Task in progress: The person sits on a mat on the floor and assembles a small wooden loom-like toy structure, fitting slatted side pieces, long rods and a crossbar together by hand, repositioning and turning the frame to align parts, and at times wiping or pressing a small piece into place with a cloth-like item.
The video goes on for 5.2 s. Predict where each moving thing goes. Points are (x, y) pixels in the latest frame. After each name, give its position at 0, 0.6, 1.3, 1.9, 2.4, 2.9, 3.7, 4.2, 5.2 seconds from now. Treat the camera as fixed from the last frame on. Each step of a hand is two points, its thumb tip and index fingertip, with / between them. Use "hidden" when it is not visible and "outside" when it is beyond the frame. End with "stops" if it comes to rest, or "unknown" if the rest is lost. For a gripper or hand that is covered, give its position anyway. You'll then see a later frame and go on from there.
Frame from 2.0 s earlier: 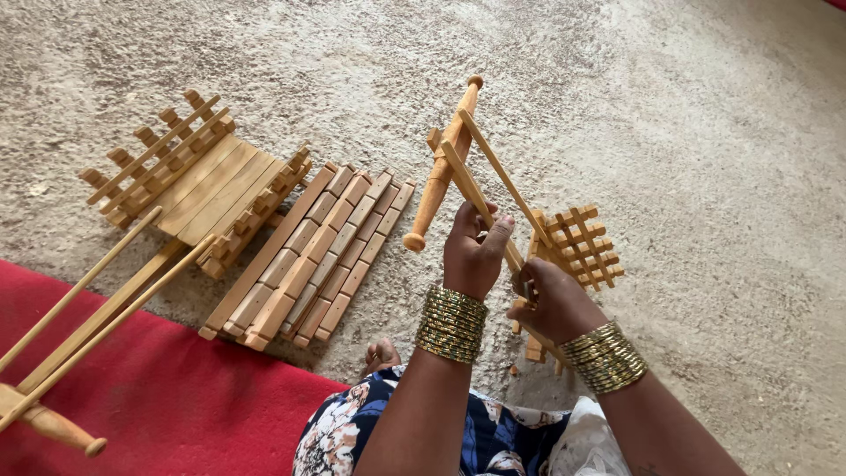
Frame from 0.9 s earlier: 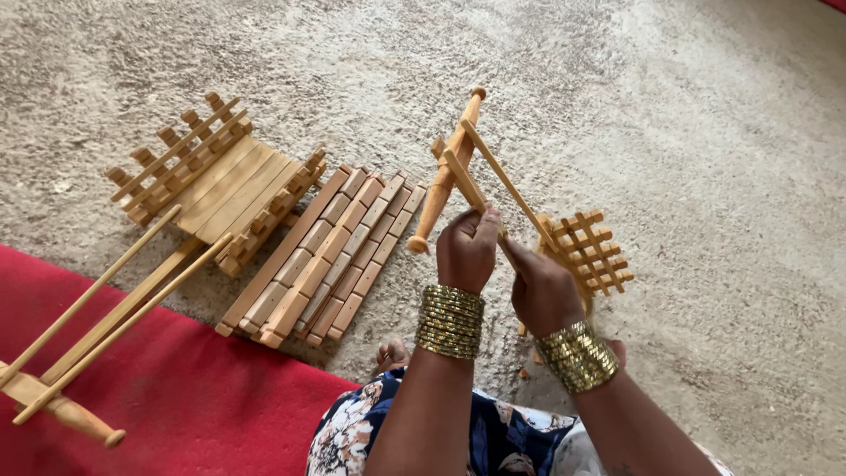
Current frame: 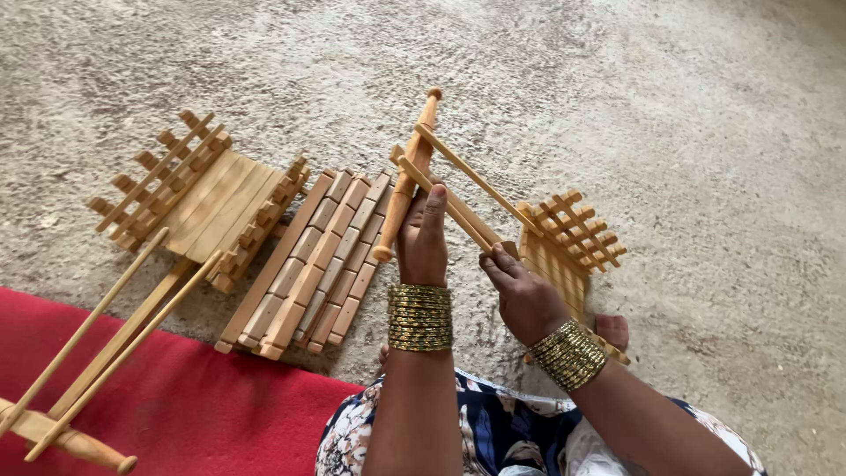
wooden toy bullock cart: (524, 251) (522, 253) (514, 255) (519, 262) (517, 259) (516, 257) (507, 250) (499, 252) (497, 259)
small folded tan sandpaper piece: (506, 251) (470, 224) (467, 97) (523, 209) (494, 181) (454, 163) (438, 192) (461, 218) (509, 297)
left hand: (438, 191)/(437, 181) (420, 201)/(423, 182) (424, 204)/(396, 175) (394, 203)/(408, 176) (395, 204)/(405, 175) (406, 205)/(422, 174) (376, 206)/(397, 181) (365, 214)/(381, 195) (384, 217)/(367, 188)
right hand: (495, 271)/(482, 253) (466, 244)/(450, 233) (467, 130)/(445, 123) (531, 225)/(507, 224) (499, 200)/(478, 202) (458, 198)/(447, 184) (442, 219)/(436, 220) (460, 235)/(444, 240) (520, 300)/(516, 313)

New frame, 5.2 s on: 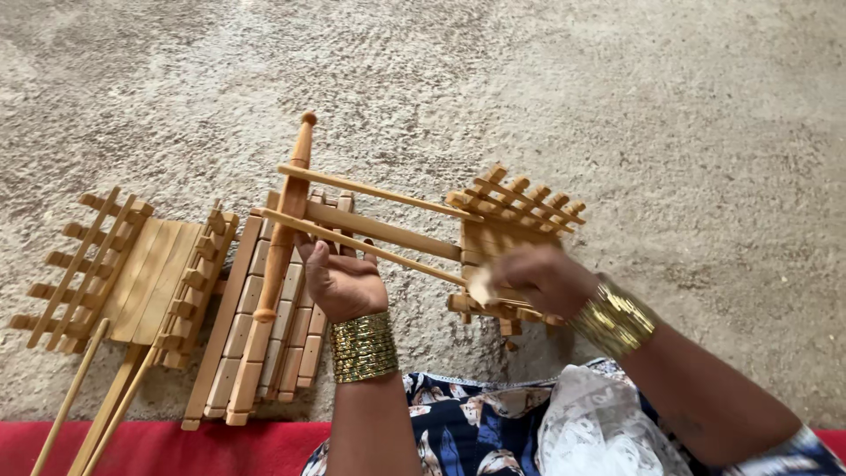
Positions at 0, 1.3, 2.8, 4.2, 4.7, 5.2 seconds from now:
wooden toy bullock cart: (456, 251) (439, 274) (431, 273) stops
small folded tan sandpaper piece: (481, 284) (522, 280) (539, 304) (526, 309) (535, 309) (476, 314)
left hand: (323, 245)/(303, 216) (357, 273)/(350, 267) (354, 269)/(355, 270) (348, 270)/(350, 271) stops
right hand: (492, 284)/(492, 299) (538, 289)/(525, 272) (554, 300)/(532, 308) (536, 307)/(519, 310) (551, 310)/(531, 312) (508, 327)/(473, 320)

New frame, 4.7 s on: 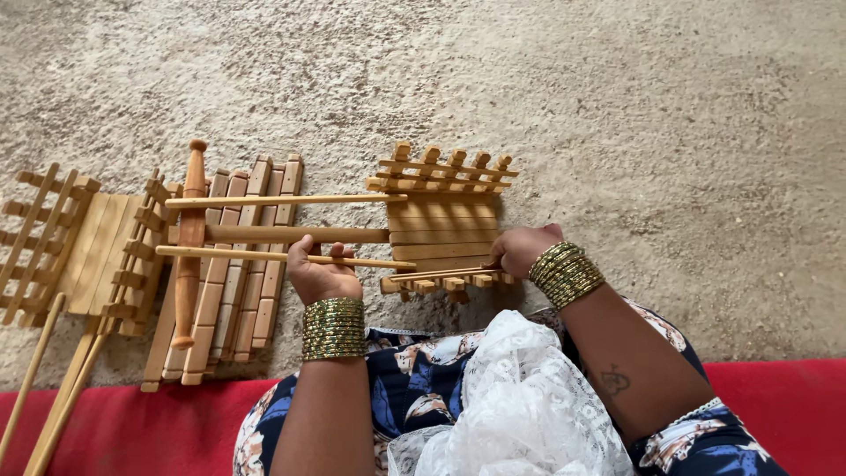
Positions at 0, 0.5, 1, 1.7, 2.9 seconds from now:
small folded tan sandpaper piece: (494, 263) (435, 270) (419, 278) (402, 277) (434, 256)
right hand: (508, 263)/(492, 267) (466, 282)/(432, 276) (453, 280)/(421, 280) (418, 280)/(405, 294) (451, 251)/(434, 256)

